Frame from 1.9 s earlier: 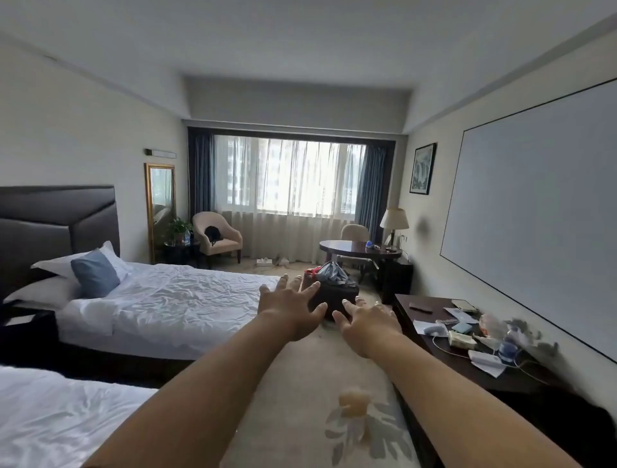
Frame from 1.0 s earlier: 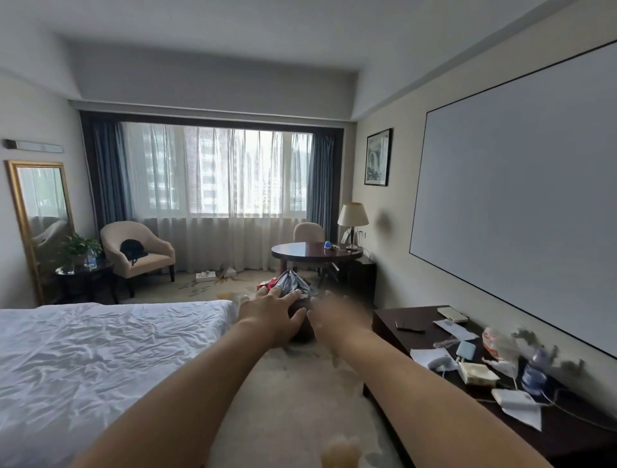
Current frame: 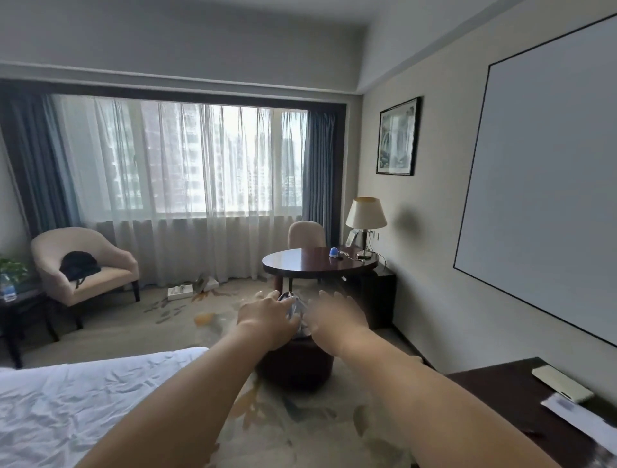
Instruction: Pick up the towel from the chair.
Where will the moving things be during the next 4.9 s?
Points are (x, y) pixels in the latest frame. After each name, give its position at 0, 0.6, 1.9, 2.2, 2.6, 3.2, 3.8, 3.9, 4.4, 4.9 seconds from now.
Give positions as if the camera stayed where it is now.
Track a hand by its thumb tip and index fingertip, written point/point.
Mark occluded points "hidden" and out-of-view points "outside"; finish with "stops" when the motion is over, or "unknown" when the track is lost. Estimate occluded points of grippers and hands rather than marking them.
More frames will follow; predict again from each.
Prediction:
blue-grey towel with red stripe: (297, 309) (297, 309) (297, 309) (297, 309) (297, 309) (287, 309) (285, 296) (283, 292) (275, 276) (272, 265)
left hand: (299, 312)/(294, 296) (291, 239)/(288, 233) (288, 253)/(286, 252) (285, 278)/(284, 278) (286, 298)/(286, 294) (284, 304)/(285, 305) (280, 296)/(282, 294) (278, 293)/(281, 291) (268, 273)/(271, 269) (260, 266)/(261, 257)
right hand: (305, 311)/(310, 297) (299, 238)/(303, 233) (289, 251)/(289, 251) (291, 275)/(290, 275) (292, 295)/(290, 293) (288, 304)/(287, 302) (287, 289)/(286, 289) (285, 285)/(283, 282) (271, 267)/(268, 269) (266, 247)/(265, 250)

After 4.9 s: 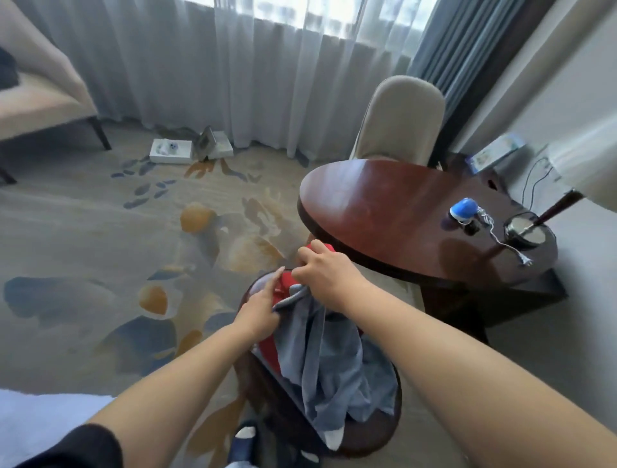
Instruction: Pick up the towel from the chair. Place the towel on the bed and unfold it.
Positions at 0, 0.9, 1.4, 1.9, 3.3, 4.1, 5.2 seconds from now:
blue-grey towel with red stripe: (313, 338) (316, 282) (151, 351) hidden hidden outside outside
left hand: (274, 312)/(284, 268) (307, 162)/(332, 138) outside unknown
right hand: (307, 275)/(301, 276) (327, 183)/(331, 150) outside unknown

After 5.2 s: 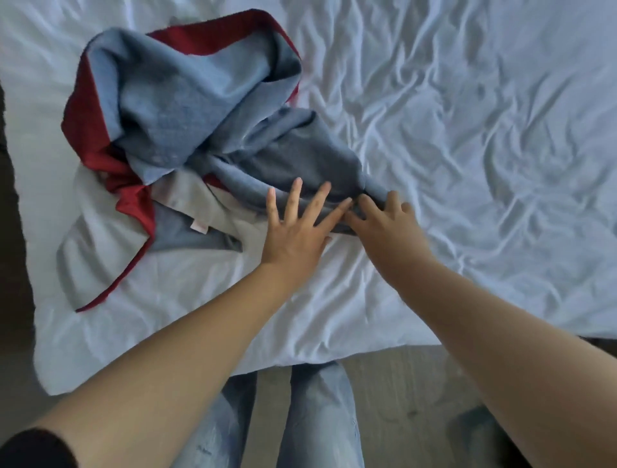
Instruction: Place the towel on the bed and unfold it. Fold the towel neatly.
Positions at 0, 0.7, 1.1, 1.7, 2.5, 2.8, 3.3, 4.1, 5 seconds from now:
blue-grey towel with red stripe: (193, 140) (390, 90) (335, 107) (235, 98) (61, 148) (64, 136) (145, 119) (139, 137) (147, 182)
left hand: (327, 236)/(344, 196) (526, 208)/(570, 175) (409, 212)/(418, 181) (164, 244)/(146, 199) outside outside (74, 199)/(37, 165) (86, 309)/(89, 281) (134, 315)/(116, 269)
right hand: (379, 225)/(358, 211) outside (443, 236)/(430, 189) (204, 240)/(156, 215) (69, 263)/(3, 236) (62, 244)/(16, 210) (97, 186)/(68, 159) (98, 233)/(65, 212) (160, 306)/(137, 294)

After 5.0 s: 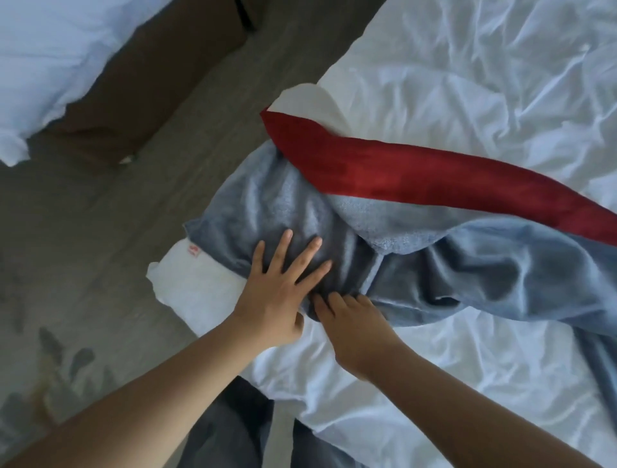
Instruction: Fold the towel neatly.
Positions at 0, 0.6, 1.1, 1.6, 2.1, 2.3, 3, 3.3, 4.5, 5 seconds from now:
blue-grey towel with red stripe: (472, 256) (498, 232) (484, 160) (489, 176) (528, 219) (531, 230) (562, 255) (596, 250) (533, 322) (551, 338)
left hand: (298, 311)/(326, 262) (338, 130)/(336, 131) (395, 77)/(395, 48) (378, 158)/(371, 119) (407, 303)/(425, 267) (428, 293)/(462, 276) (474, 334)/(515, 327) (522, 294)/(568, 259) (389, 363)/(445, 348) (476, 375)/(509, 349)
right hand: (337, 333)/(317, 296) (369, 155)/(366, 131) (415, 74)/(424, 44) (386, 148)/(396, 115) (432, 273)/(442, 243) (460, 307)/(476, 275) (541, 326)/(561, 302) (594, 333)/(582, 301) (505, 417)/(487, 377) (514, 412)/(500, 368)

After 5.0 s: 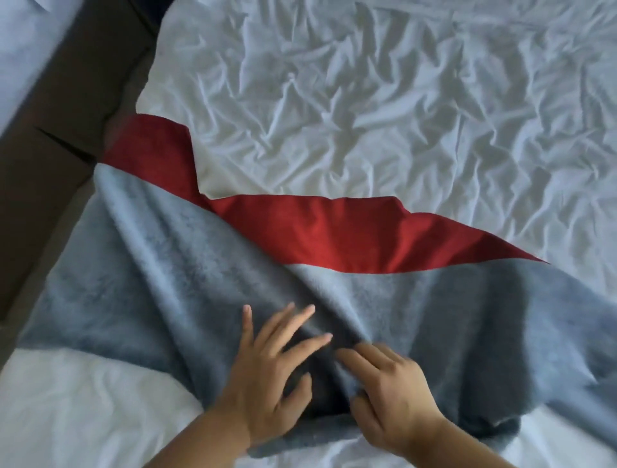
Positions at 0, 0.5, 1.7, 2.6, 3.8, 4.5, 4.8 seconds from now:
blue-grey towel with red stripe: (347, 304) (309, 293) (372, 293) (468, 412) (467, 276) (466, 280) (475, 283)
left hand: (307, 379)/(330, 334) (230, 199)/(228, 182) (350, 268)/(355, 230) (507, 360)/(490, 343) (498, 224)/(486, 193) (560, 446)/(568, 401) (521, 436)/(525, 405)
right hand: (359, 398)/(335, 358) (305, 209)/(302, 171) (389, 273)/(384, 235) (506, 443)/(508, 381) (597, 228)/outside (567, 391)/(566, 354) (584, 433)/(573, 412)

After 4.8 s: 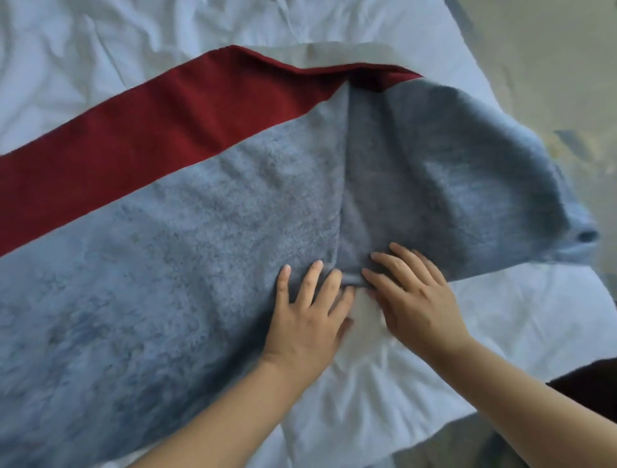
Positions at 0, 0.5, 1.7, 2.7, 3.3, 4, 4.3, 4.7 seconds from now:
blue-grey towel with red stripe: (231, 217) (256, 243) (281, 254) (230, 254) (325, 222) (341, 128) (311, 176) (332, 169)
left hand: (341, 322)/(338, 291) (332, 325)/(336, 312) (375, 359)/(374, 314) (318, 318)/(289, 277) (400, 137)/(377, 101) outside (422, 95)/(403, 50) (449, 114)/(398, 87)
right hand: (381, 286)/(371, 271) (528, 296)/(507, 292) (414, 348)/(401, 336) (324, 352)/(300, 277) (433, 133)/(432, 89) outside (426, 55)/(432, 13) (457, 149)/(448, 113)

